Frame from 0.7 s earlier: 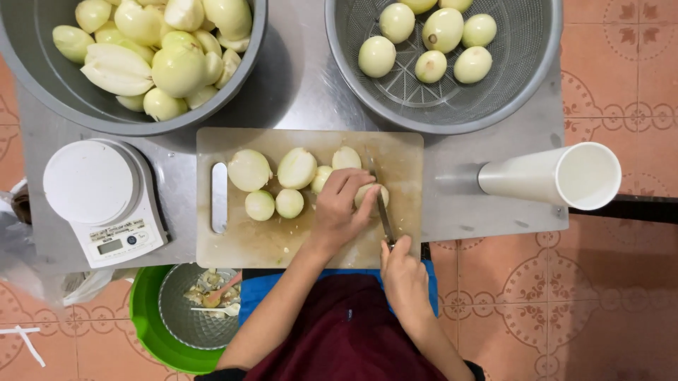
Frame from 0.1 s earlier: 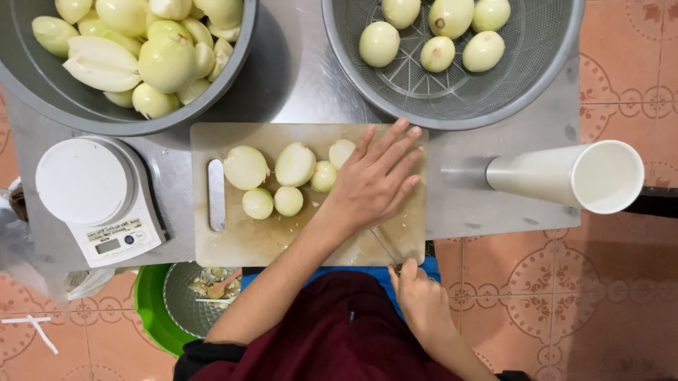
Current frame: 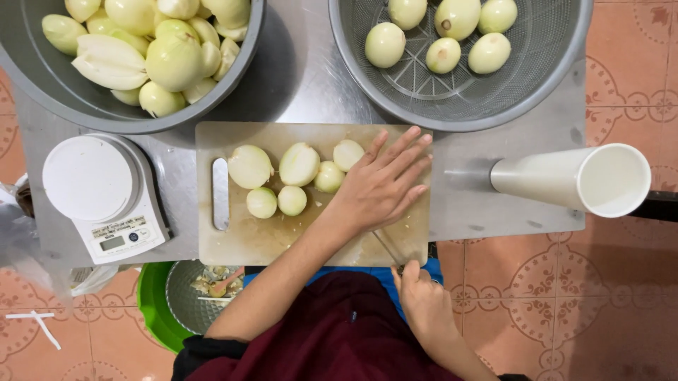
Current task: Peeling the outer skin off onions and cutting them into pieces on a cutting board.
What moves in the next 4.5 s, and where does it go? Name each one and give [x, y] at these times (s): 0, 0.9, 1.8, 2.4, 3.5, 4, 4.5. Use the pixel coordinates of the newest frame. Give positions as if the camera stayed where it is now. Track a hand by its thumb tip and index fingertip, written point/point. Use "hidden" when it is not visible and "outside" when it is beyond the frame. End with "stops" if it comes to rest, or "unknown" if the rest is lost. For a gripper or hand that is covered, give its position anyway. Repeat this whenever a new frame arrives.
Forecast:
kitchen knife: [390, 250] [392, 243] [412, 253] [407, 241] [475, 197] [477, 195] [478, 192]
peeled onion, halved: hidden hidden hidden [402, 226] [411, 192] [388, 171] [380, 173]
left hand: [427, 186]/[429, 159] [416, 175]/[419, 158] [422, 209]/[428, 195] [439, 208]/[448, 188] [417, 238]/[431, 220] [399, 175]/[392, 152] [405, 57]/[396, 16]
right hand: [392, 270]/[412, 280] [399, 264]/[419, 271] [412, 272]/[434, 273] [414, 262]/[429, 260] [463, 232]/[456, 244] [455, 230]/[447, 240] [458, 226]/[448, 232]

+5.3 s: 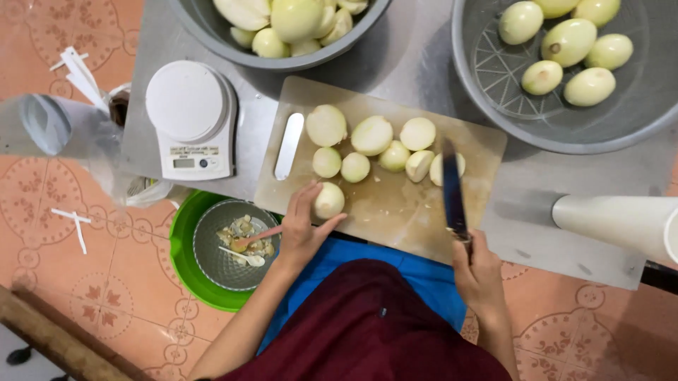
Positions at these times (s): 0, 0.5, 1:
kitchen knife: [453, 198] [339, 206] [341, 198]
right hand: [459, 243]/[458, 236] [355, 247]/[370, 246] [359, 241]/[380, 246]

